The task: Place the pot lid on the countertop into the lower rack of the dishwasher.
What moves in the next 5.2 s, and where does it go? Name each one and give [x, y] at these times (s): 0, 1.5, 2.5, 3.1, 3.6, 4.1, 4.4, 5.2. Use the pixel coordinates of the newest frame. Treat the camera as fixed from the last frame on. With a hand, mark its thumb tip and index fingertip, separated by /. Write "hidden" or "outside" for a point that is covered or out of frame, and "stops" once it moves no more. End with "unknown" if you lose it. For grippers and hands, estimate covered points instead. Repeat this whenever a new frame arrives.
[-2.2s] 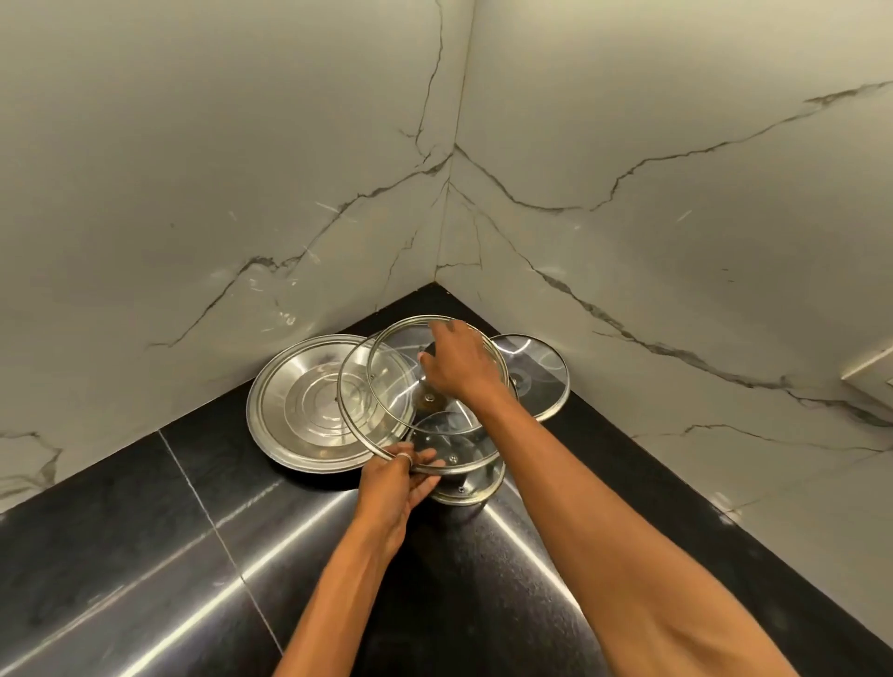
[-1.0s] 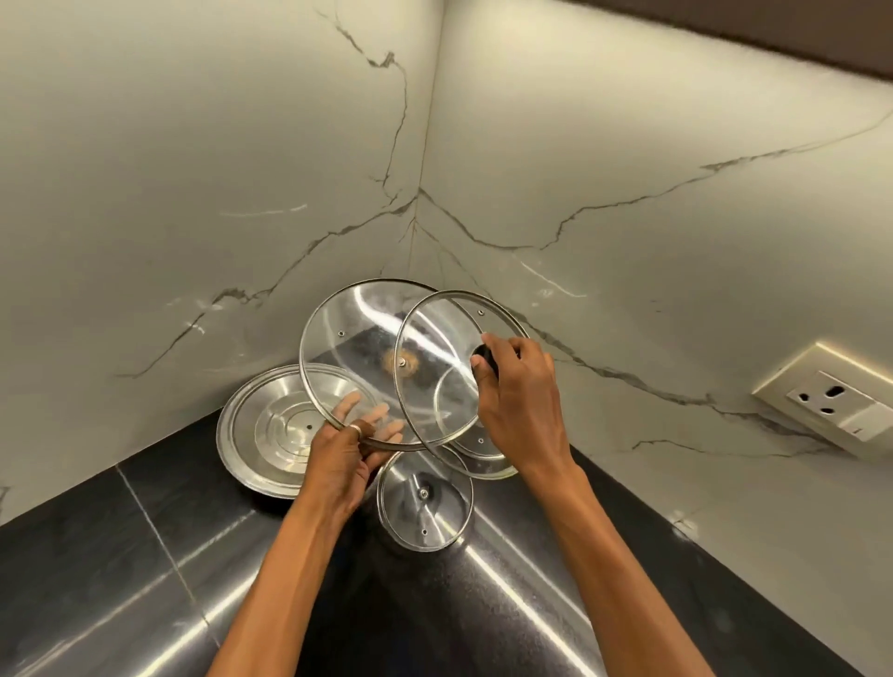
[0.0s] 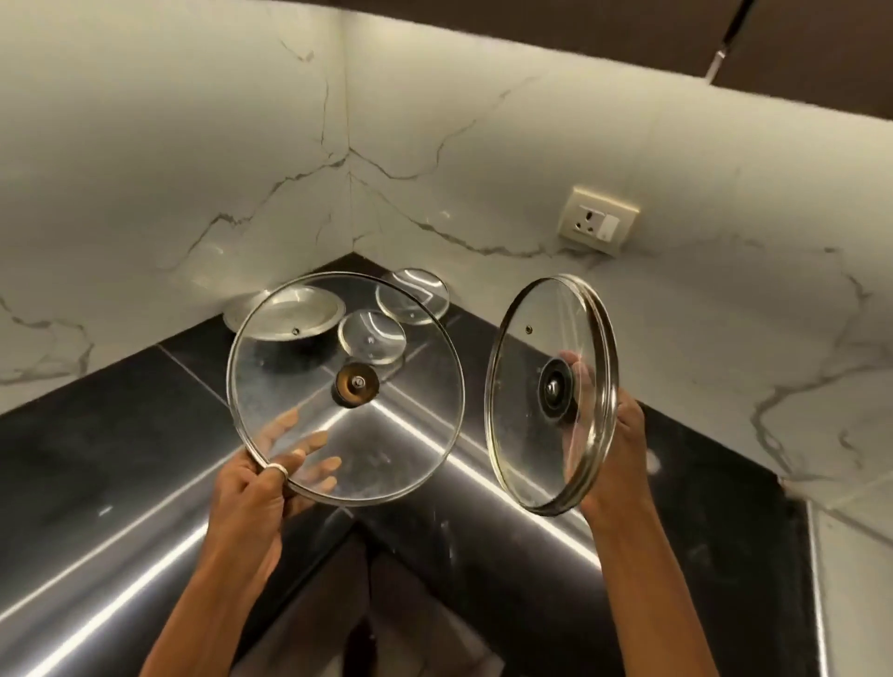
large glass lid with brown and blue knob: [349, 387] outside outside outside outside outside outside outside
medium glass lid with thick steel rim: [553, 394] hidden outside outside outside outside outside outside
left hand: [301, 452]/[301, 417] outside outside outside outside outside outside outside

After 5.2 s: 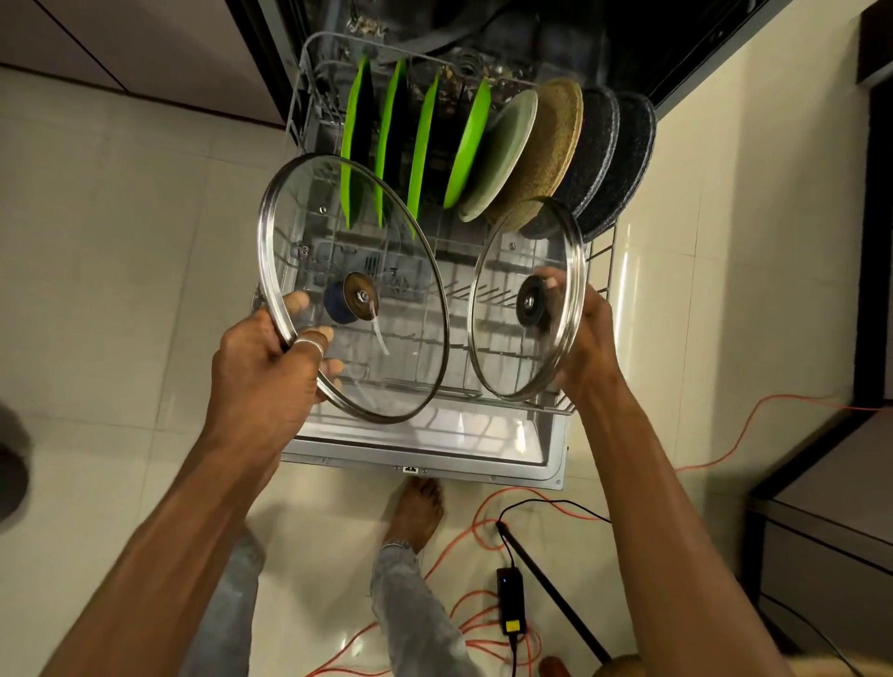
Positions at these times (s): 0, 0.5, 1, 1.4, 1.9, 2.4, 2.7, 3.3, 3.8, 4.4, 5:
large glass lid with brown and blue knob: [356, 290] [332, 281] [324, 276] [350, 147] [840, 225] [618, 328] [585, 318] [550, 313] [556, 311] [584, 308] [533, 305]
medium glass lid with thick steel rim: [527, 299] [495, 305] [466, 312] [458, 315] stops
left hand: [323, 330]/[317, 296] [301, 324]/[296, 290] [289, 320]/[287, 280] [253, 268]/[265, 212] [423, 280]/[400, 265] [429, 319]/[412, 301] [432, 329]/[415, 308] [427, 316]/[421, 308] [418, 329]/[420, 323] [424, 320]/[422, 315] [414, 317]/[411, 311]
right hand: [541, 288]/[534, 279] [513, 283]/[502, 282] [504, 309]/[486, 302] [533, 209]/[518, 241] outside [662, 326]/[661, 326] [618, 314]/[620, 321] [562, 314]/[575, 314] [572, 313]/[578, 319] [609, 308]/[616, 318] [544, 314]/[552, 320]

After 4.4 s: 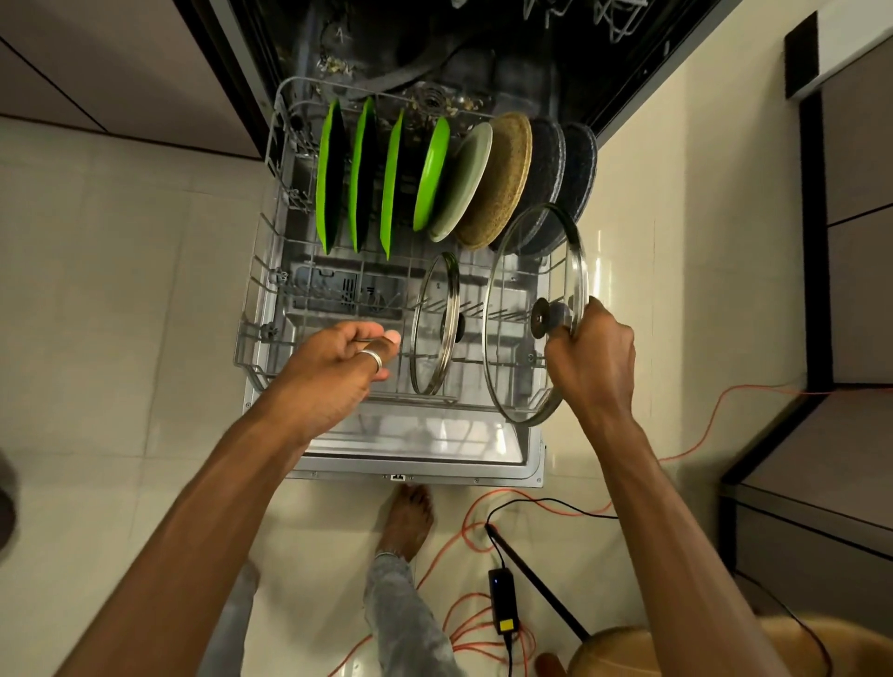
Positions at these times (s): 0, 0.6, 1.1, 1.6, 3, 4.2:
large glass lid with brown and blue knob: [536, 315] [495, 315] [491, 315] [437, 295] stops
left hand: [395, 334]/[395, 330] [386, 332]/[384, 327] [356, 326]/[361, 326] outside unknown
right hand: [559, 314]/[567, 323] [506, 323]/[514, 327] [491, 318]/[525, 328] outside/[84, 226] unknown

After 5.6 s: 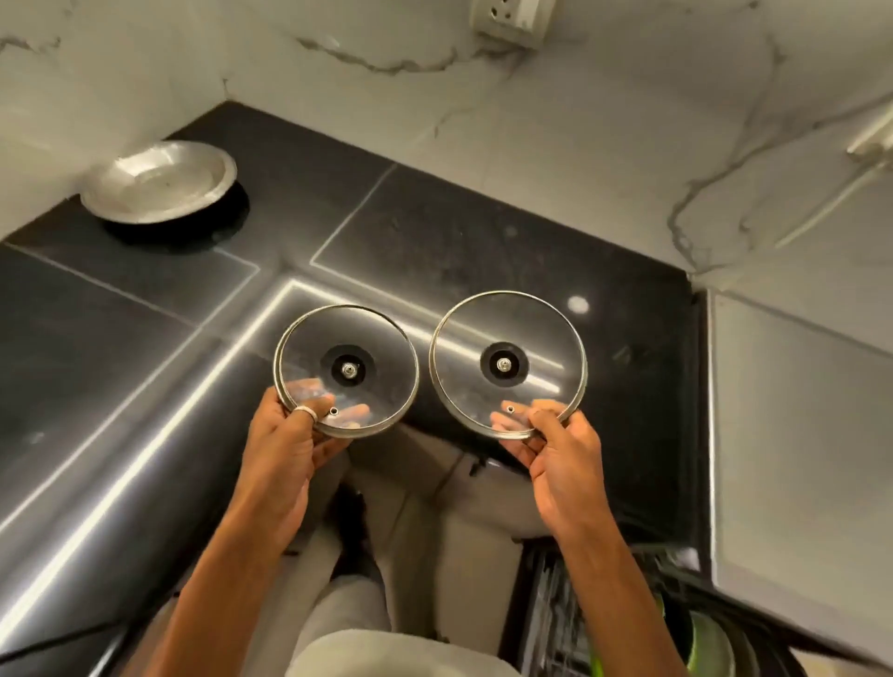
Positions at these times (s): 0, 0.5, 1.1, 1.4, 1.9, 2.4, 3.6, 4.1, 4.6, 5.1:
small glass lid with black knob: [346, 370] outside outside outside outside outside outside outside outside outside
medium glass lid with black knob: [507, 364] outside outside outside outside outside outside stops
left hand: [326, 402]/[323, 383] outside outside outside outside outside outside outside outside outside
right hand: [530, 412]/[533, 402] outside outside outside outside outside outside outside outside outside

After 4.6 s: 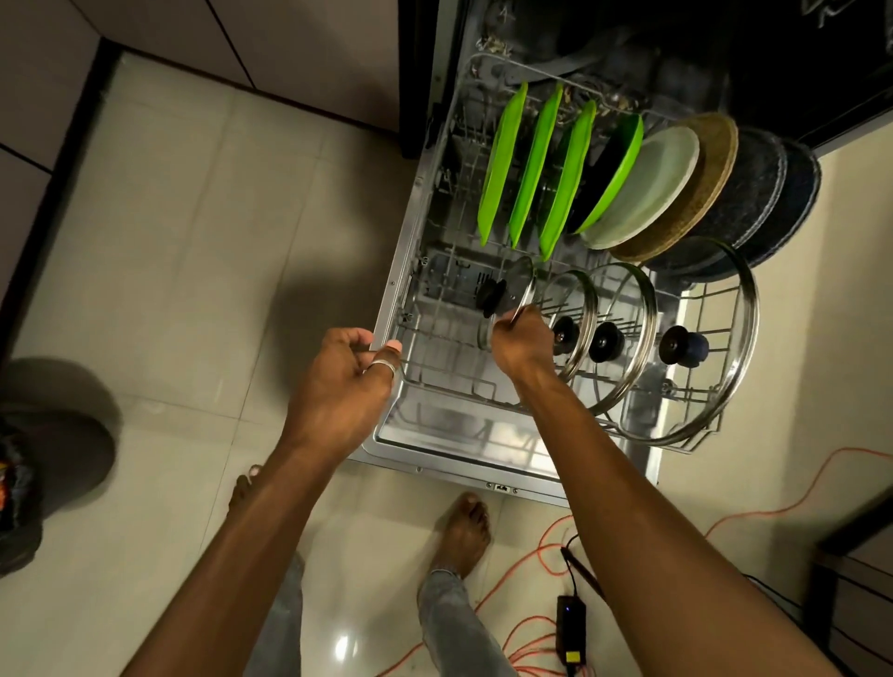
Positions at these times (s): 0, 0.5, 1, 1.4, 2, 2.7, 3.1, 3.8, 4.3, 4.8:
left hand: [399, 335]/[379, 333] [406, 345]/[392, 343] [402, 325]/[389, 333] outside unknown
right hand: [509, 320]/[508, 319] [488, 322]/[504, 321] [486, 325]/[498, 342] [70, 49]/[135, 212] unknown

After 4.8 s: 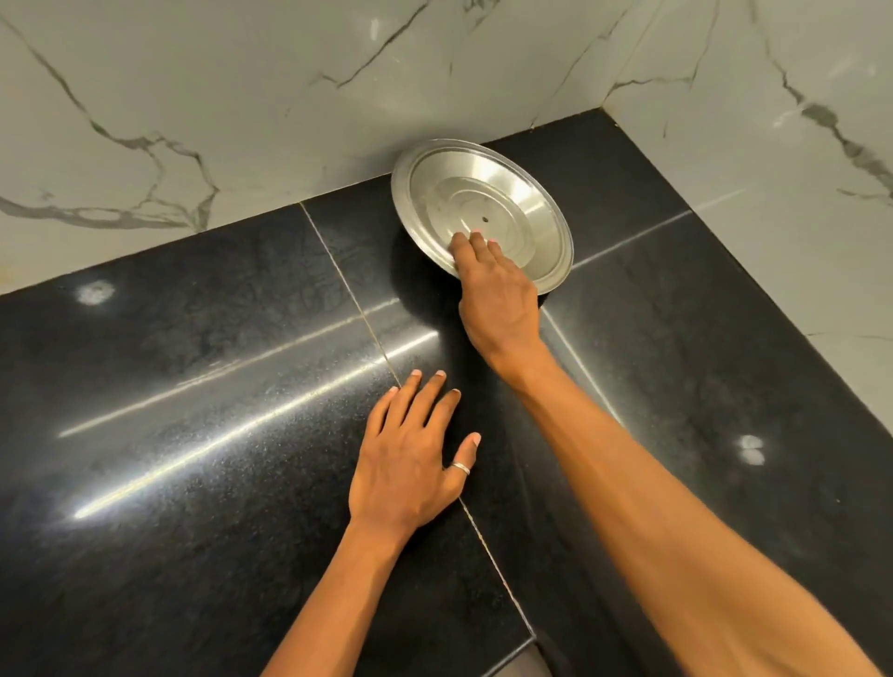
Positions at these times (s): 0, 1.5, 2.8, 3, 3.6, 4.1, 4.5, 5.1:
stainless steel lid: [483, 218] outside hidden hidden hidden outside outside outside
left hand: [469, 436]/[447, 392] outside unknown
right hand: [482, 274]/[467, 239] outside unknown

